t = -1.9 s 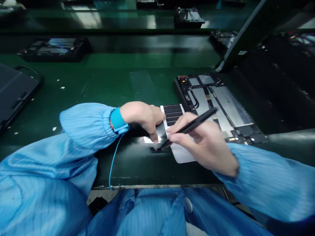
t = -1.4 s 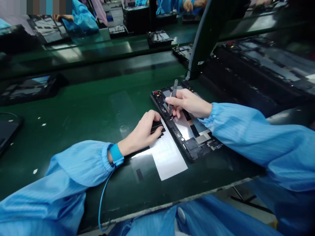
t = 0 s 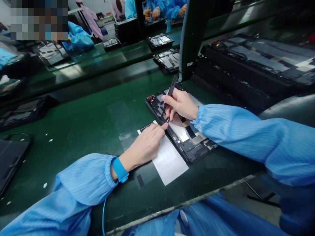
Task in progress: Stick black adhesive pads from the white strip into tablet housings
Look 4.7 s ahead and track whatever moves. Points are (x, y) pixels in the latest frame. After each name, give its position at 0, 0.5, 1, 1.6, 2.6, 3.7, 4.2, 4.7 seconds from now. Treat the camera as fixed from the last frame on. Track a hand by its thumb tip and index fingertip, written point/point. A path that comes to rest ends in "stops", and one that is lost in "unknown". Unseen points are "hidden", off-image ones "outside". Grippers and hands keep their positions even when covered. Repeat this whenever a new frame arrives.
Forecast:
black tweezers: (169, 95) (169, 94) (192, 89) (192, 92) hidden hidden (248, 125) (240, 114)
black tablet housing: (182, 125) (182, 125) (192, 123) (97, 83) (50, 103) stops
black tablet housing: (168, 61) (168, 61) (168, 61) (168, 61) (146, 69) (145, 81) (195, 130) (188, 125)
left hand: (156, 139)/(164, 142) (170, 152)/(172, 138) (169, 109)/(157, 121) (87, 82)/(89, 83) (159, 141)/(163, 131) (154, 135)/(156, 131) (155, 123)/(154, 100) (156, 125)/(152, 118)
right hand: (159, 98)/(166, 99) (159, 96)/(166, 100) (186, 84)/(193, 91) (184, 83)/(190, 94) (156, 79)/(166, 72) (166, 76)/(167, 77) (238, 133)/(232, 129) (218, 104)/(215, 122)

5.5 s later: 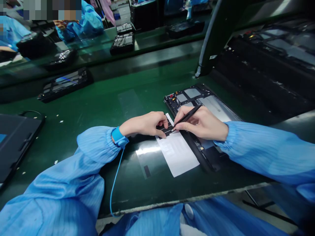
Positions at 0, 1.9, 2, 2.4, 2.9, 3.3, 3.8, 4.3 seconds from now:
black tweezers: (187, 117) hidden (210, 126) (155, 146) (166, 124) (187, 103) (192, 99) (192, 98)
small black adhesive pad: (147, 171) (147, 171) (147, 171) (149, 165) (152, 157) (186, 127) (182, 125) hidden
left hand: (166, 137)/(167, 129) (172, 132)/(183, 132) (164, 128)/(171, 126) (150, 142)/(148, 139) (148, 152)/(146, 140) (172, 122)/(170, 122) (176, 136)/(175, 137) (173, 138)/(175, 142)

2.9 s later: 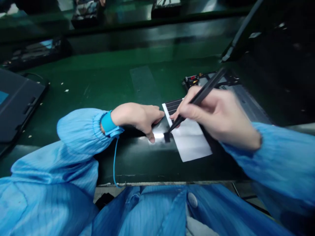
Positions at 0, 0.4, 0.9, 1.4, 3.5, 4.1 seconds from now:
black tweezers: (198, 100) (214, 86) (221, 82) (220, 81) (254, 77) (167, 186)
black tablet housing: (226, 108) (226, 108) (226, 108) (226, 108) (164, 35) (136, 37)
small black adhesive pad: (167, 137) (203, 113) (199, 111) hidden hidden hidden
left hand: (157, 134)/(157, 122) (191, 105)/(189, 105) (192, 121)/(192, 121) (187, 123)/(191, 127) (138, 30)/(136, 28) (124, 50)/(126, 56)
right hand: (177, 109)/(183, 116) (204, 85)/(209, 94) (205, 82)/(218, 90) (207, 82)/(216, 91) (250, 64)/(247, 82) (165, 184)/(161, 154)

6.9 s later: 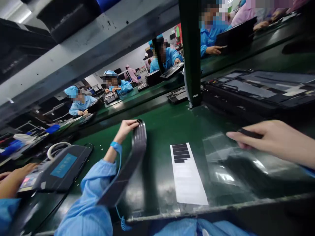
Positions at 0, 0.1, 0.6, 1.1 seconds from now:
black tweezers: (250, 134) (232, 127) hidden hidden
clear sheet of black pads: (132, 164) (145, 161) (151, 167) (149, 165)
left hand: (137, 120)/(137, 121) (143, 125)/(142, 126) stops
right hand: (230, 135)/(246, 150) (213, 129)/(227, 142) (165, 107)/(167, 104) (162, 108)/(164, 105)

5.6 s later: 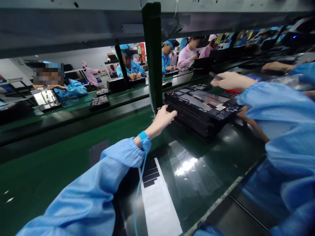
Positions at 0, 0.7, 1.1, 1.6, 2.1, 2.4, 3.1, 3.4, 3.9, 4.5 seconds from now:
black tweezers: (217, 77) (136, 160) stops
left hand: (179, 112)/(175, 107) (145, 189)/(151, 169) (142, 188)/(149, 169) stops
right hand: (211, 84)/(212, 88) (135, 159)/(136, 158) stops

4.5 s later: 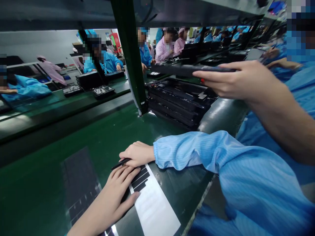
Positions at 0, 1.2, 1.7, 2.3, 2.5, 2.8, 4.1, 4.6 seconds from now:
left hand: (135, 192)/(141, 170) (136, 192)/(140, 170) (136, 192)/(140, 170) (135, 193)/(140, 170) (135, 192)/(141, 170) (135, 192)/(140, 169) (137, 192)/(142, 170) (140, 197)/(142, 171)
right hand: (123, 163)/(123, 161) (123, 163)/(123, 161) (123, 164)/(124, 161) (123, 164)/(123, 162) (123, 163)/(123, 161) (122, 164)/(123, 162) (123, 163)/(126, 162) (125, 162)/(130, 162)

